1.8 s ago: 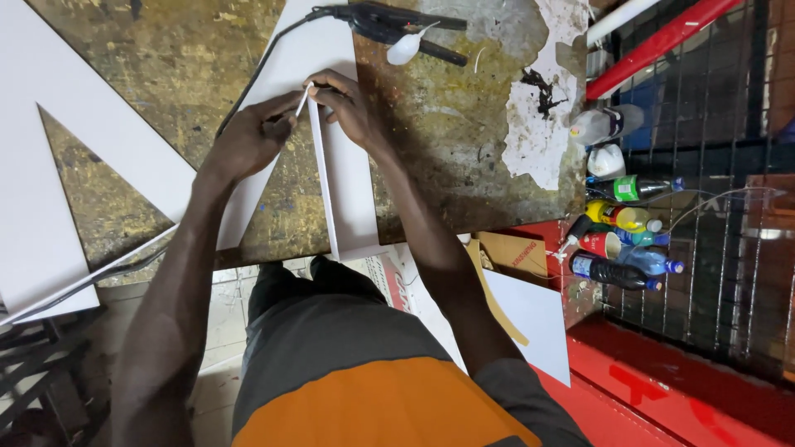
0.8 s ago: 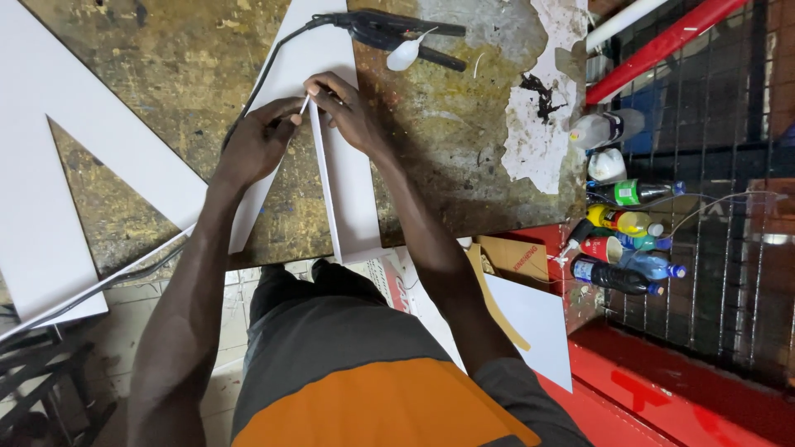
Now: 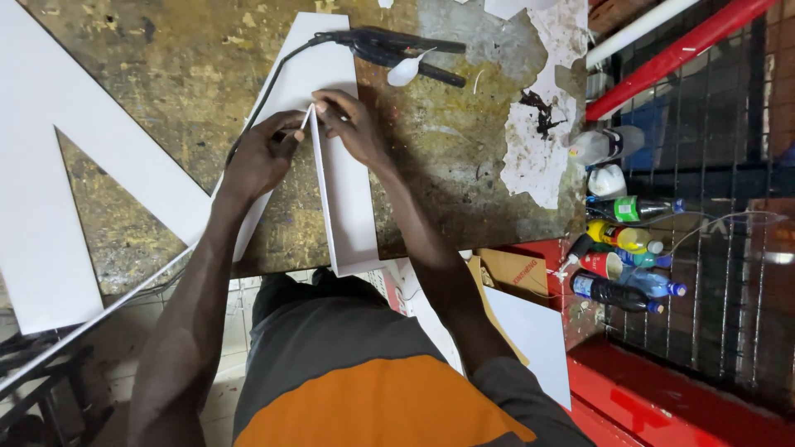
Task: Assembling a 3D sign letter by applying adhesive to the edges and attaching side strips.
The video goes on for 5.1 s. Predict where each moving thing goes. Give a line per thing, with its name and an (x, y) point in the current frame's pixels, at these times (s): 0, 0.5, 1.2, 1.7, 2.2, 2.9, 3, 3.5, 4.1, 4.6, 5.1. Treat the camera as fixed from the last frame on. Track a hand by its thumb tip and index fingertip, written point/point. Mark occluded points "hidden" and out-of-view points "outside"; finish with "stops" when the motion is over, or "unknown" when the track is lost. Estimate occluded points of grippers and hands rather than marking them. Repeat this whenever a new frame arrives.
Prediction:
white squeeze bottle with thin nozzle: (404, 71) (403, 74) (379, 96) (375, 100) (365, 97) (332, 51) (318, 39) (277, 34) (281, 49) (301, 56) (221, 52)
left hand: (301, 136)/(310, 116) (303, 133)/(306, 121) (306, 128)/(304, 115) (304, 133)/(303, 119) (299, 128)/(304, 117) (300, 138)/(300, 121) (300, 136)/(300, 123) (298, 129)/(288, 125) (303, 143)/(286, 125) (302, 135)/(289, 133) (299, 138)/(293, 144)
right hand: (315, 104)/(309, 93) (387, 88)/(425, 63) (371, 108)/(378, 78) (355, 109)/(367, 94) (344, 110)/(355, 101) (322, 64)/(329, 51) (303, 55)/(310, 38) (269, 59)/(279, 51) (273, 74)/(273, 54) (283, 80)/(299, 66) (278, 4)/outside

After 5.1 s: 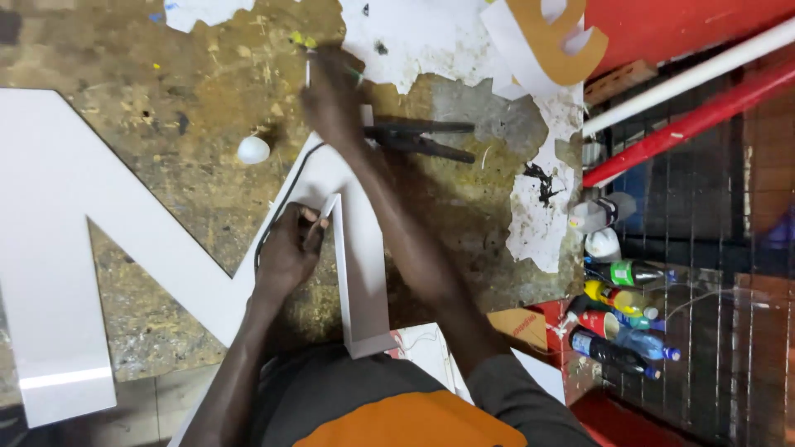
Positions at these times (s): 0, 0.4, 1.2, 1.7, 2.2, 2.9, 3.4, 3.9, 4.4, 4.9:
bent white side strip: (329, 207) (325, 201) (317, 184) (322, 182) (319, 180) (338, 166) (340, 201) (331, 172) (334, 166) (352, 165)
green-labelled glue bottle: (353, 75) (365, 99) (370, 164) (414, 164) (434, 180) stops
black corded hair straightener: (405, 135) (405, 135) (405, 135) (405, 135) (405, 135) (405, 135) (396, 158) (382, 121) (327, 88) (158, 150)
left hand: (323, 220)/(315, 223) (322, 219)/(312, 218) (322, 211)/(312, 208) (320, 212)/(315, 214) (322, 207)/(314, 207) (264, 282)/(278, 268) (331, 214)/(329, 212) (327, 214)/(321, 224) (333, 209)/(322, 218) (318, 209)/(306, 192)
right hand: (302, 84)/(303, 46) (341, 106)/(362, 77) (374, 160)/(368, 185) (416, 165)/(409, 167) (347, 195)/(346, 193) (256, 295)/(246, 297) (250, 215)/(223, 200) (389, 162)/(350, 126) (355, 129)/(297, 115) (181, 177)/(116, 177)

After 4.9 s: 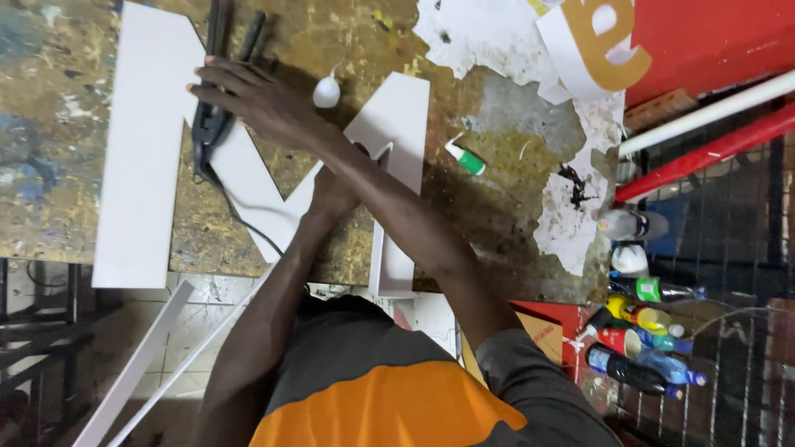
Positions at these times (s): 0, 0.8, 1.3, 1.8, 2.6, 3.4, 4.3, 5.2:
bent white side strip: (384, 153) (349, 142) (319, 186) (319, 186) (319, 186) (319, 186) (319, 186) (297, 221)
black corded hair straightener: (224, 87) (200, 122) stops
left hand: (348, 168)/(340, 155) (353, 160)/(333, 151) (301, 268)/(292, 279) (272, 318)/(257, 300) (220, 390)/(224, 395) outside outside unknown
right hand: (239, 108)/(189, 87) (366, 195)/(371, 162) (324, 248)/(316, 242) (231, 292)/(237, 303) (271, 297)/(255, 295) outside outside/(58, 337) (168, 310)/(183, 271)

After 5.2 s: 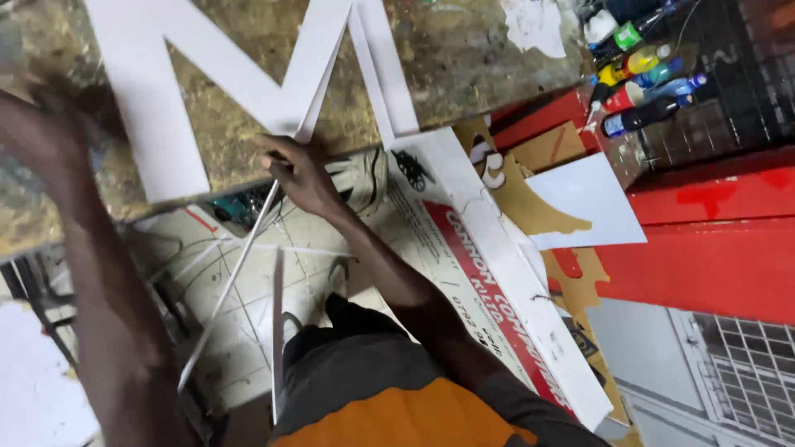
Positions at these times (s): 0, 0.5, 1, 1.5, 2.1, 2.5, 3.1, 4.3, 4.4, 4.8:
large white letter M: (283, 109) (283, 109) (283, 109) (283, 109) (283, 109) (241, 87) (241, 80) (243, 75) (259, 78) (255, 88)
bent white side strip: (311, 112) (308, 95) (315, 88) (308, 78) (310, 62) (295, 54) (289, 82) stops
green-labelled glue bottle: outside outside outside (365, 18) (370, 47) (360, 43) outside outside hidden hidden
right hand: (262, 157)/(254, 131) (300, 67)/(294, 56) outside (360, 19)/(357, 7) (365, 59)/(364, 47) (365, 42)/(363, 37) (267, 0)/outside outside (220, 28)/(222, 38) outside

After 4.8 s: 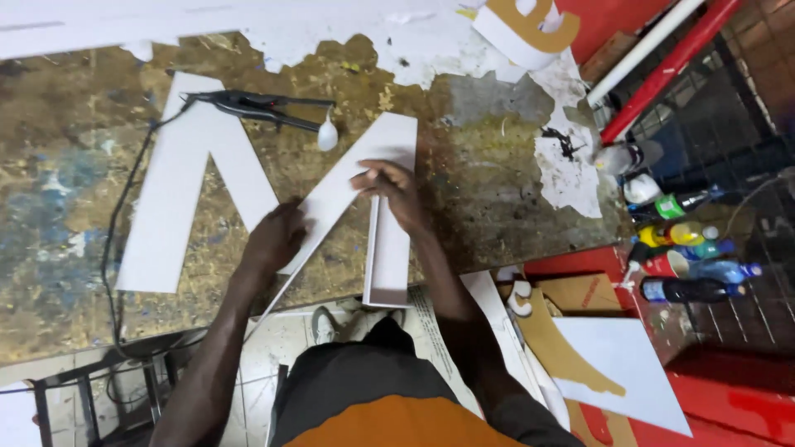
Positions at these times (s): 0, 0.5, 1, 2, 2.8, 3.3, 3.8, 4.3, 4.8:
long flat white strip: (186, 22) (186, 22) (186, 22) (186, 22) outside outside (493, 125) (548, 167) (466, 164)
left hand: (304, 233)/(304, 215) (308, 230)/(304, 215) (312, 227)/(308, 210) (275, 84)/(280, 80) (270, 23)/(252, 4) outside unknown
right hand: (369, 173)/(357, 163) (391, 185)/(389, 178) (386, 187)/(381, 180) (348, 111)/(338, 96) (329, 98)/(329, 58) (454, 53)/(501, 16) (479, 198)/(467, 191) (479, 205)/(460, 197) (475, 230)/(465, 218)

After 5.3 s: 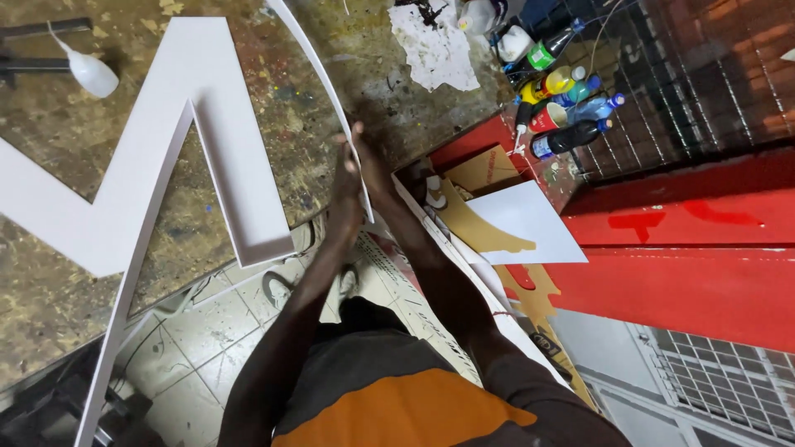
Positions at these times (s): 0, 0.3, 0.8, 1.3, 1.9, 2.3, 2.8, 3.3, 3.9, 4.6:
large white letter M: (97, 233) (97, 233) (97, 233) (97, 233) (97, 233) (97, 233) (97, 233) (109, 235) (82, 228) (53, 199)
long flat white strip: (311, 56) (285, 86) (321, 115) (298, 107) (298, 100) (280, 91) (297, 82) (277, 100) (256, 107) (245, 108)
left hand: (345, 144)/(342, 128) (326, 155)/(334, 145) (326, 151)/(345, 127) (337, 162)/(356, 146) (316, 141)/(338, 127) (299, 136)/(320, 123) (320, 172)/(314, 145) (230, 215)/(228, 202) (226, 215)/(201, 182) (198, 203)/(179, 171)
right hand: (354, 128)/(348, 125) (346, 154)/(327, 164) (370, 244)/(357, 199) (411, 175)/(382, 153) (371, 192)/(366, 175) (373, 183)/(368, 166) (343, 194)/(345, 161) (295, 203)/(302, 171) (265, 209)/(282, 175) (263, 208)/(267, 166)

